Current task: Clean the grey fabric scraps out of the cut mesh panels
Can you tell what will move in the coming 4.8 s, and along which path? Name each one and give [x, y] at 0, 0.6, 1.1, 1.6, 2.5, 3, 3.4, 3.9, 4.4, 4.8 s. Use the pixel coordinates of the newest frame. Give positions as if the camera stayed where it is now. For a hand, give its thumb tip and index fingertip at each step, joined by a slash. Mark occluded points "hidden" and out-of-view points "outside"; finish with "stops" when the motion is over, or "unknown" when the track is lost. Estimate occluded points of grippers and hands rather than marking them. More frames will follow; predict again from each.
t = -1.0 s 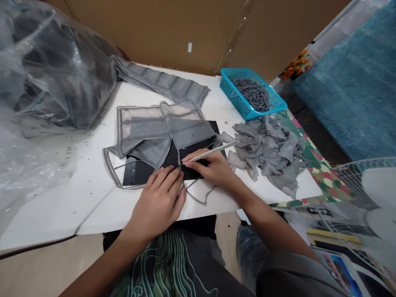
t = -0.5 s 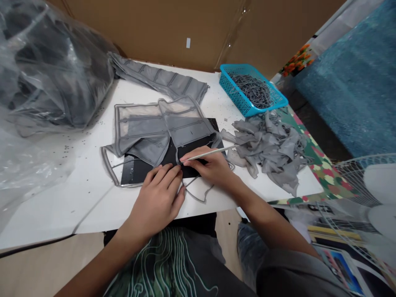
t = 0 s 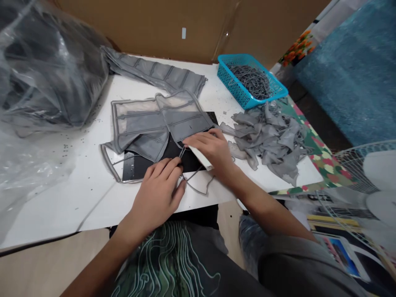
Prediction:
white craft knife: [199, 156] [286, 32] [296, 46] [224, 110] [202, 121] [193, 140] [208, 108] [291, 89] [318, 97] [308, 95]
grey fabric scrap: [189, 126] [189, 126] [189, 126] [189, 126] [189, 126] [189, 126] [193, 117] [242, 116] [279, 114] hidden
right hand: [191, 143]/[184, 144] [276, 47]/[270, 48] [272, 56]/[270, 63] [206, 119]/[201, 122] [185, 136]/[181, 139] [189, 134]/[179, 132] [210, 109]/[202, 105] [274, 100]/[268, 103] [296, 111]/[292, 112] [257, 106]/[248, 108]

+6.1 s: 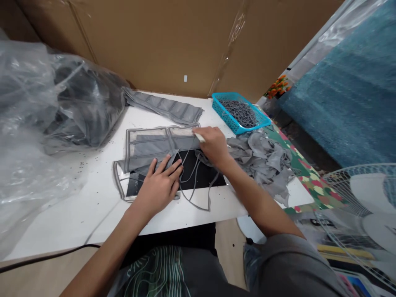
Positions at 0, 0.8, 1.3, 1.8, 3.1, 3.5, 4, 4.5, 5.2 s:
white craft knife: [199, 137] [246, 96] [267, 91] [206, 123] [190, 146] [194, 138] [246, 123] [285, 130] [195, 138]
grey fabric scrap: [186, 143] [186, 143] [186, 143] [186, 143] [186, 143] [184, 137] [219, 135] [256, 141] hidden
left hand: [177, 177]/[184, 167] [173, 177]/[184, 168] [174, 178]/[183, 168] [168, 146]/[162, 133] [173, 148]/[169, 137] [174, 149]/[170, 136] [173, 149]/[170, 137] [173, 150]/[169, 138] [174, 154]/[169, 137]
right hand: [199, 135]/[190, 132] [246, 103]/[244, 103] [262, 100]/[262, 101] [193, 132]/[190, 134] [179, 146]/[172, 148] [195, 137]/[188, 132] [240, 128]/[236, 127] [272, 134]/[270, 136] [180, 146]/[176, 148]

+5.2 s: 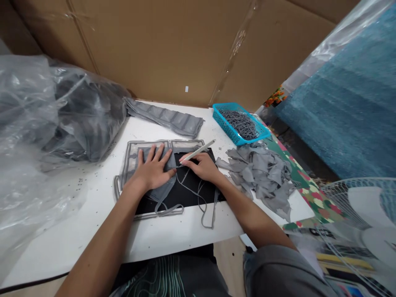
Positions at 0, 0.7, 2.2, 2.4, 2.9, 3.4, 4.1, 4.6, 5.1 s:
white craft knife: [197, 152] [183, 164] [277, 110] [206, 135] [192, 139] [189, 136] [219, 128] [285, 143] [189, 139]
thin grey mesh scrap: hidden hidden [183, 145] [183, 145] [183, 145] [183, 145] [200, 139] [256, 153] hidden
left hand: [175, 167]/[170, 150] [176, 168]/[170, 150] [172, 161]/[169, 152] [174, 152]/[171, 146] [172, 154]/[171, 142] stops
right hand: [182, 161]/[178, 162] [185, 158]/[179, 156] [253, 115]/[248, 117] [194, 142]/[191, 143] [178, 147]/[174, 147] [177, 147]/[174, 150] [219, 133]/[215, 132] [269, 150]/[268, 151] [175, 147]/[171, 148]

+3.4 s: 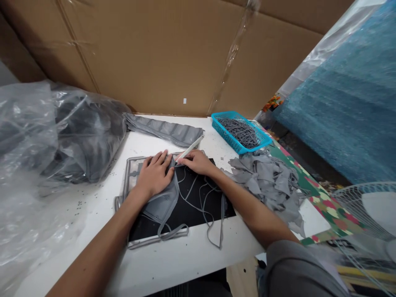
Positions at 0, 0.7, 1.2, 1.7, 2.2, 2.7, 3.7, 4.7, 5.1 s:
white craft knife: [190, 149] [219, 139] [289, 151] [189, 152] [184, 169] [234, 125] [274, 113] [183, 149] [182, 167]
thin grey mesh scrap: [183, 155] [201, 150] [259, 162] hidden hidden hidden hidden hidden hidden
left hand: [172, 167]/[171, 155] [172, 168]/[171, 155] [172, 168]/[171, 155] [172, 169]/[168, 154] [173, 169]/[168, 154] [173, 169]/[168, 155] [177, 172]/[174, 159] [193, 189]/[176, 172] [194, 189]/[178, 172]
right hand: [178, 161]/[176, 164] [220, 144]/[215, 143] [273, 159]/[272, 160] [176, 162]/[172, 163] [177, 164]/[170, 166] [225, 129]/[220, 128] [248, 121]/[245, 122] [172, 161]/[170, 164] [171, 166]/[167, 169]

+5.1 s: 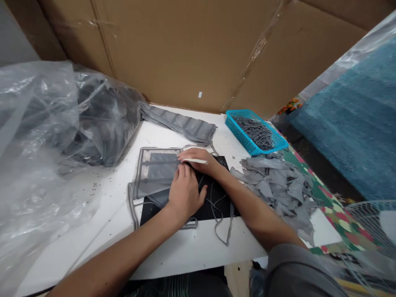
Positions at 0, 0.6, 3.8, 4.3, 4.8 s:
white craft knife: [194, 161] [182, 154] [180, 229] outside outside
grey stitched mesh panel: [162, 176] [162, 176] [185, 178] [189, 202] [206, 269]
right hand: [183, 159]/[178, 161] [180, 151]/[172, 153] [174, 231]/[169, 222] outside unknown

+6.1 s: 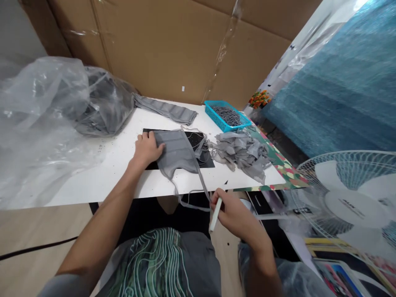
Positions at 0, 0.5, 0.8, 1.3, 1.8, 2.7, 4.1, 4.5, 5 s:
white craft knife: [216, 214] [188, 148] [180, 144] [174, 148] [172, 158] [186, 148] [167, 166] [203, 144] [239, 133]
grey stitched mesh panel: [175, 151] [172, 149] [168, 145] [170, 139] [169, 141] [169, 135] [167, 140] [169, 137] [173, 138]
long grey fabric edge strip: hidden hidden hidden hidden [154, 165] [160, 147] [152, 161] [169, 150] [192, 149]
left hand: [165, 145]/[157, 137] [162, 129]/[160, 129] [161, 123]/[159, 119] [158, 144]/[162, 140] [154, 155]/[158, 139] [155, 145]/[154, 142] [146, 170]/[153, 163] stops
right hand: [214, 205]/[215, 206] [183, 148]/[181, 142] [169, 142]/[164, 154] [158, 151]/[157, 156] [157, 157]/[151, 157] [169, 144]/[165, 146] [157, 155]/[153, 159] [194, 143]/[192, 145] [234, 140]/[233, 139]

